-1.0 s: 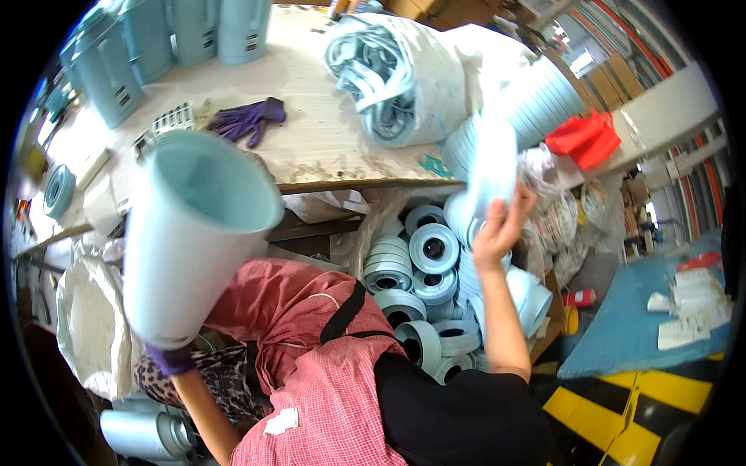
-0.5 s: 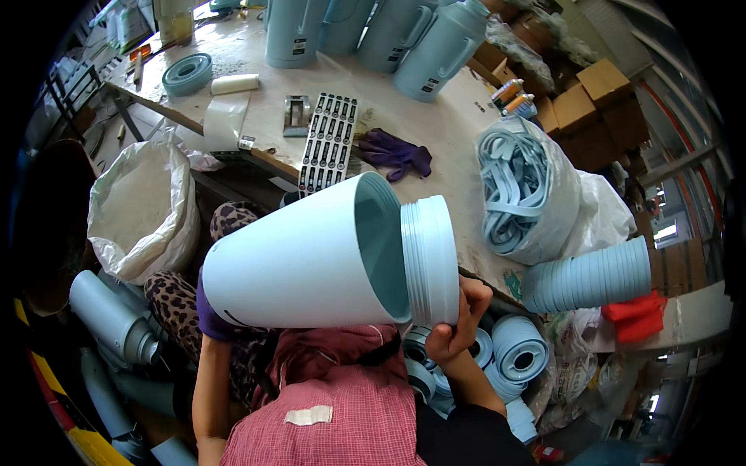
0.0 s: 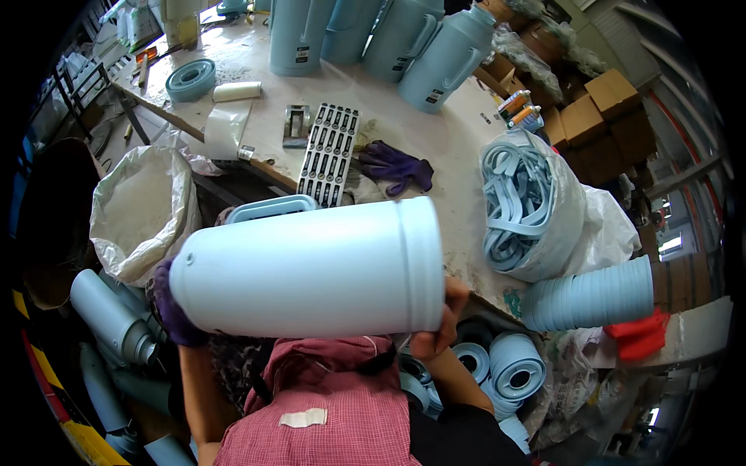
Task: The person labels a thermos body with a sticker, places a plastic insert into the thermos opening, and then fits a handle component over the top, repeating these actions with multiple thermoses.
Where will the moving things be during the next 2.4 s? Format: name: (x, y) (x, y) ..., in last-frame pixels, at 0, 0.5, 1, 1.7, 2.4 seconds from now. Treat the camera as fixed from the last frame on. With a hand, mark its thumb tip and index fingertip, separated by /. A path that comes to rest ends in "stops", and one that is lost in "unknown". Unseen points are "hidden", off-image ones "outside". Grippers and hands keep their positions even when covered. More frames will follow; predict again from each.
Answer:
light blue thermos body: (297, 270) (220, 305) (200, 313) (221, 327) (211, 380)
light blue round threaded base cap: (422, 264) (326, 308) (283, 340) (269, 295) hidden
light blue curved plastic handle: hidden hidden (527, 157) (388, 26) (170, 215)
left hand: (190, 283)/(188, 264) (174, 280)/(165, 254) (190, 248)/(176, 224) (203, 266)/(173, 233) (270, 413)/(177, 401)
right hand: (424, 337)/(433, 287) (513, 243)/(513, 219) (541, 169)/(546, 162) (367, 141)/(421, 103) (253, 255)/(255, 195)

